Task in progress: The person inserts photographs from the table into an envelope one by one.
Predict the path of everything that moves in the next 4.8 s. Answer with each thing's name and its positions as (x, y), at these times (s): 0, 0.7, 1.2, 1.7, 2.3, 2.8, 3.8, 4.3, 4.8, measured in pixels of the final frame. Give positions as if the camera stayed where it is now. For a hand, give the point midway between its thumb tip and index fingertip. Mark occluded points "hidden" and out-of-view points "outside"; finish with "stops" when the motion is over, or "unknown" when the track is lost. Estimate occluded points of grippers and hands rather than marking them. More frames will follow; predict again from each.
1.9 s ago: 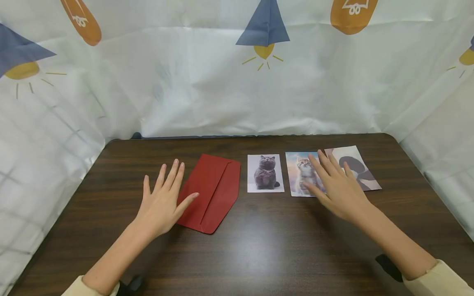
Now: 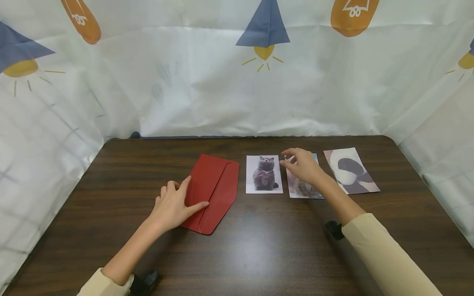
red envelope: (211, 192) (211, 192) (211, 192) (211, 190) (211, 187) (211, 186) (212, 179) (214, 174) (216, 168)
left hand: (190, 192) (193, 194) (192, 193) (194, 194) (195, 192) (194, 189) (198, 185) (200, 181) (202, 175)

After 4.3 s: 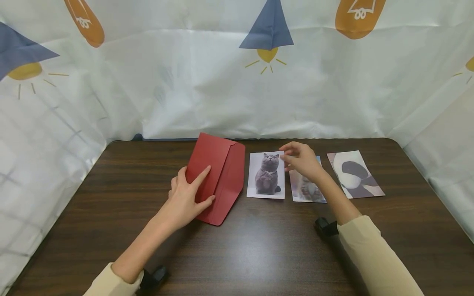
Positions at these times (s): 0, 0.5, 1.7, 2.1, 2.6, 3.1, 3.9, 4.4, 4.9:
red envelope: (216, 177) (219, 171) (228, 161) (230, 156) (227, 155) (228, 156) (233, 159) (236, 159) (239, 159)
gray cat photo with white background: (266, 175) (267, 174) (272, 168) (272, 167) (274, 167) (274, 167) (265, 168) (261, 169) (259, 170)
left hand: (202, 183) (205, 178) (216, 166) (218, 161) (215, 161) (217, 162) (223, 166) (226, 167) (228, 168)
right hand: (274, 154) (275, 153) (283, 147) (283, 146) (287, 147) (289, 145) (280, 148) (276, 149) (273, 151)

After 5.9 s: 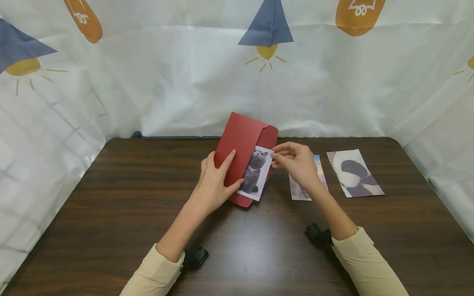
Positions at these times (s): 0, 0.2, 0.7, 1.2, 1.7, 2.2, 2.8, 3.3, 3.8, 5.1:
red envelope: (243, 157) (244, 157) (244, 157) (247, 158) (250, 159) (252, 160) (251, 163) (248, 165) stops
gray cat photo with white background: (255, 173) (255, 173) (254, 174) (254, 176) (254, 179) (255, 181) (254, 182) (250, 183) stops
right hand: (266, 153) (264, 154) (262, 154) (260, 156) (258, 158) (256, 159) (255, 161) (258, 158) (270, 150) (302, 142)

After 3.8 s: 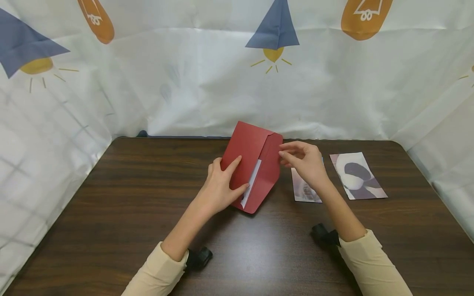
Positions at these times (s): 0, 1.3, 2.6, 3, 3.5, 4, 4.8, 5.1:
right hand: (274, 151) (306, 144) (315, 159) (315, 162) (316, 163) (315, 158) (318, 154) (319, 152)

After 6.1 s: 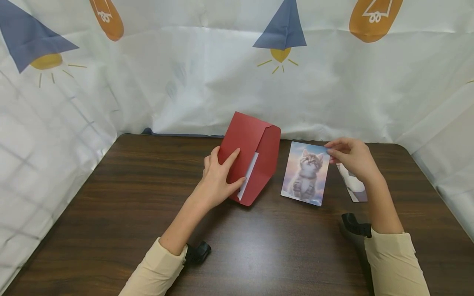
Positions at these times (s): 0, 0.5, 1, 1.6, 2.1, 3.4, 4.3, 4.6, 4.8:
red envelope: (248, 157) (247, 157) (246, 158) (249, 159) (252, 159) (256, 161) (259, 163) stops
gray cat photo with white background: (249, 175) (247, 175) (247, 176) (250, 177) (252, 178) (250, 201) (252, 205) stops
tabby kitten photo with pastel background: (306, 173) (304, 172) (300, 171) (296, 173) (292, 173) (282, 177) (276, 179) stops
left hand: (234, 165) (232, 166) (232, 166) (235, 167) (238, 168) (245, 171) (248, 173) unknown
right hand: (321, 150) (321, 149) (319, 148) (315, 148) (312, 149) (301, 153) (292, 155) (288, 155) (286, 155)

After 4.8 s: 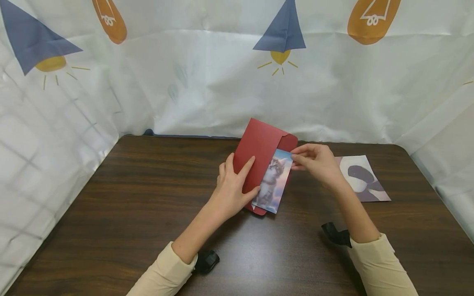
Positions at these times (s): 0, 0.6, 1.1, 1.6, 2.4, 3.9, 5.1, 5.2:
right hand: (286, 156) (281, 157) (280, 157) (278, 157) (275, 159) (287, 152) (329, 141) (330, 141)

